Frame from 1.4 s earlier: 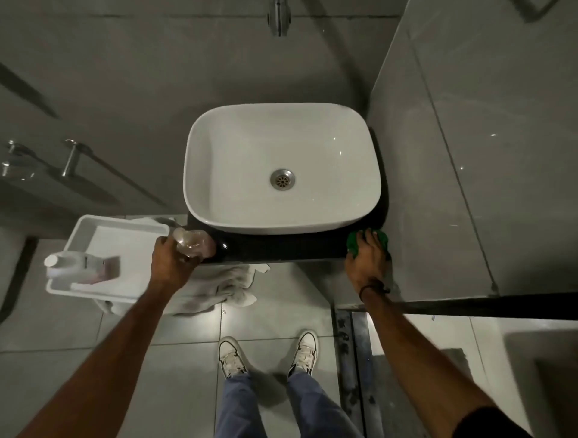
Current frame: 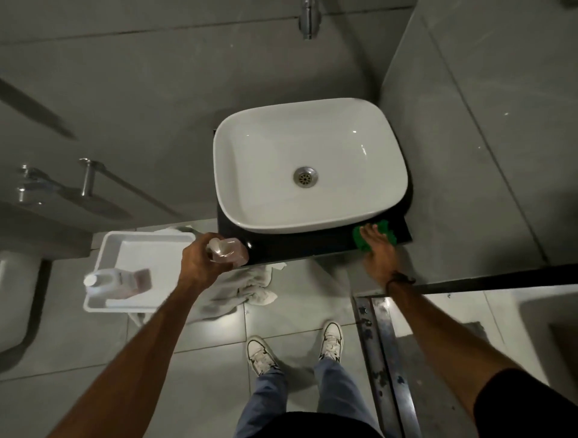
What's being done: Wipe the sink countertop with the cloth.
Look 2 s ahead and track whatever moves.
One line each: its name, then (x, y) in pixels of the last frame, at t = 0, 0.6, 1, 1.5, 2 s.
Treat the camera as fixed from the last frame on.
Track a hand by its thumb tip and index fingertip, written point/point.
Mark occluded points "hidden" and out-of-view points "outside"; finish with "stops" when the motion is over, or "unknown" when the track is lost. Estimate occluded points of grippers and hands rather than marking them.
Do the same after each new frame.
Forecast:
green cloth: (374, 235) (385, 235) (272, 291) (170, 297) (168, 274)
left hand: (237, 268)/(223, 244) (241, 264)/(226, 239) (250, 288)/(253, 283) (171, 290)/(165, 289) (160, 281)/(147, 278)
right hand: (375, 257)/(367, 231) (377, 257)/(376, 234) (278, 284)/(270, 276) (268, 287)/(291, 245) (281, 297)/(291, 247)

